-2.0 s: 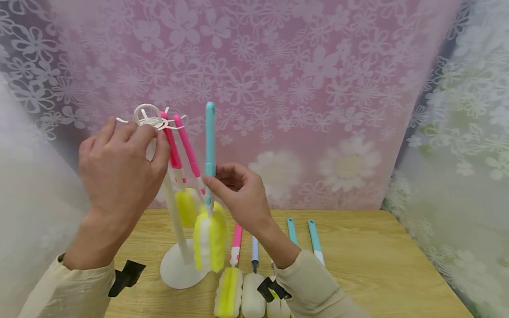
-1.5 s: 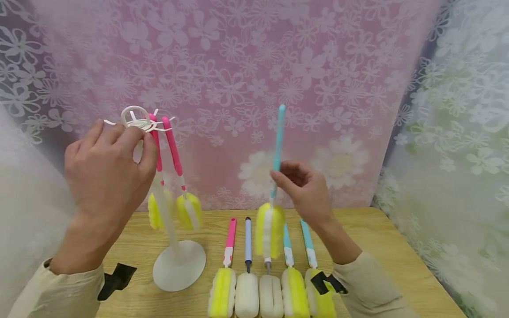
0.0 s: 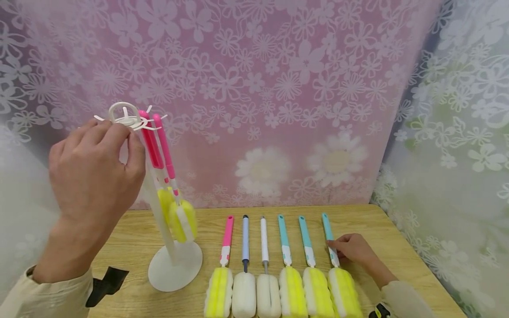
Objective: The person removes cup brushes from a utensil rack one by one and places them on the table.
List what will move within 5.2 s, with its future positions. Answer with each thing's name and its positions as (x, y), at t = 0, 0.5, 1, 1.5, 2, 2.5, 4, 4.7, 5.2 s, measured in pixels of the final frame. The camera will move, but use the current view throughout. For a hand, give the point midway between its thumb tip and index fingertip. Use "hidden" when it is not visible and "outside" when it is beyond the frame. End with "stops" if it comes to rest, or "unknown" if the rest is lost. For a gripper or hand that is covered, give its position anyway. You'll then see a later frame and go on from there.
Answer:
pink-handled yellow sponge brush: (173, 181) (173, 181) (173, 181) (173, 181) (173, 181) (173, 181) (149, 192) (213, 173) (320, 176)
left hand: (136, 132) (137, 132) (132, 133) (122, 140) (124, 137) (137, 139) (136, 134) (134, 135) (132, 138)
right hand: (334, 245) (331, 247) (336, 241) (335, 229) (316, 220) (262, 220) (164, 184) (227, 167) (327, 167)

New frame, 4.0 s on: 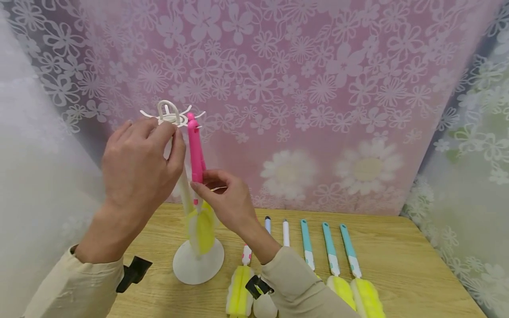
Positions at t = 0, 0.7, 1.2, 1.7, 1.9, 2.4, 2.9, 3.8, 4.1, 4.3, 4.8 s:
pink-handled yellow sponge brush: (197, 188) (261, 173) (361, 183) (407, 224) (408, 250) (392, 276) (384, 275) stops
right hand: (200, 180) (261, 168) (362, 174) (409, 205) (404, 225) (387, 252) (379, 259) (388, 250) (376, 228) (354, 217) (260, 195)

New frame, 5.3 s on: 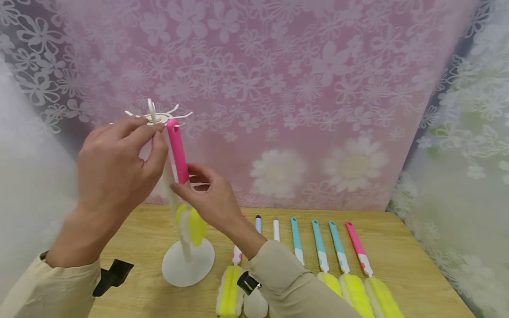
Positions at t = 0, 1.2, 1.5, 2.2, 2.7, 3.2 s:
pink-handled yellow sponge brush: (185, 185) (238, 162) (309, 155) (410, 215) (409, 260) (394, 270)
right hand: (184, 175) (239, 155) (312, 147) (413, 194) (404, 231) (384, 251)

